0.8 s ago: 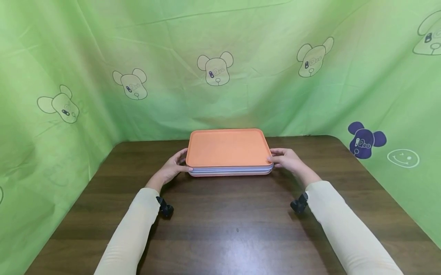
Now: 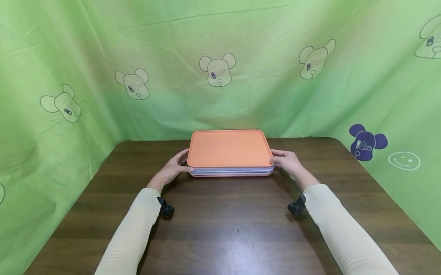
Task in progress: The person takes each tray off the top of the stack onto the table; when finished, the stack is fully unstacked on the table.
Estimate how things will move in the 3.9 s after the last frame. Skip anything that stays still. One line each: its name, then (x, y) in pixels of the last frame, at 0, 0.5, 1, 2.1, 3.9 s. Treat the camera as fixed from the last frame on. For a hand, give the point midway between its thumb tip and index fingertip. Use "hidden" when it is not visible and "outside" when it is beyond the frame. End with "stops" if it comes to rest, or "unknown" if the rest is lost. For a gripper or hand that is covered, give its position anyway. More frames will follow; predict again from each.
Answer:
orange tray: (230, 148) (231, 146) (235, 146) (255, 146) hidden
right hand: (281, 155) (283, 152) (289, 151) (310, 153) unknown

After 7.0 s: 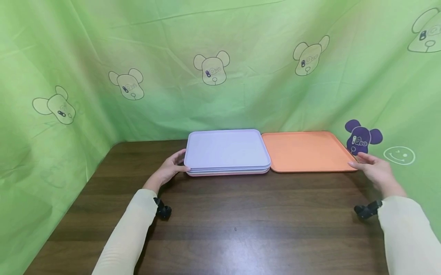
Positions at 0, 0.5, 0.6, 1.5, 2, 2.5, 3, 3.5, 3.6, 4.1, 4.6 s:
right hand: (363, 157) (343, 154) (337, 152) (293, 153) (283, 156) (278, 158) (278, 157) (279, 157) (279, 157) (281, 152) (281, 152)

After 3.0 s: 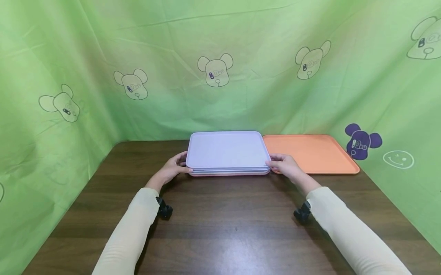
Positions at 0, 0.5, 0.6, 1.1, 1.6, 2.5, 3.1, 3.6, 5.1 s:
lavender tray: (227, 149) (227, 149) (227, 149) (228, 147) (230, 148) (236, 148) (243, 154) (245, 167) (245, 207)
right hand: (279, 159) (280, 159) (280, 159) (282, 154) (282, 154) (290, 157) (301, 165) (308, 179) (316, 215)

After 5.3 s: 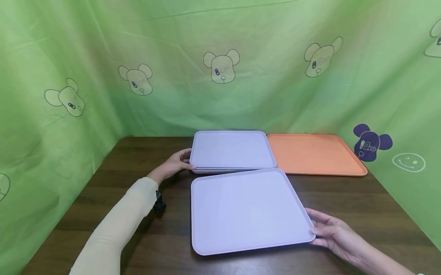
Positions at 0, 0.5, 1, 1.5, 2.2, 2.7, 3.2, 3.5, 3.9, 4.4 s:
lavender tray: (247, 209) (245, 211) (242, 212) (243, 212) (240, 209) stops
right hand: (320, 220) (318, 221) (308, 220) (307, 229) (303, 229) (299, 230) (301, 221) (302, 203) (297, 174) (291, 156)

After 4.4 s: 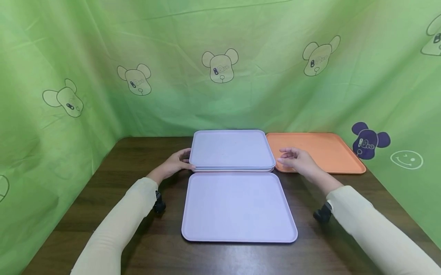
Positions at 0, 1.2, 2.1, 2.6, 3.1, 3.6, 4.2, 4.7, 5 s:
lavender tray: (231, 148) (231, 148) (232, 148) (236, 147) (240, 147) (244, 148) (250, 149) (265, 148) (275, 150)
right hand: (290, 155) (282, 156) (283, 154) (288, 151) (291, 151) (295, 153) (302, 153) (318, 155) (333, 158)

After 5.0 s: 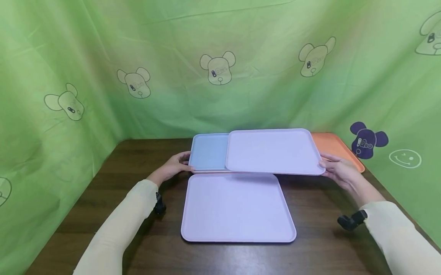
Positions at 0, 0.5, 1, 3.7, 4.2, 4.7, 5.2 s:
lavender tray: (273, 150) (296, 162) (322, 176) hidden hidden (344, 208) (344, 208)

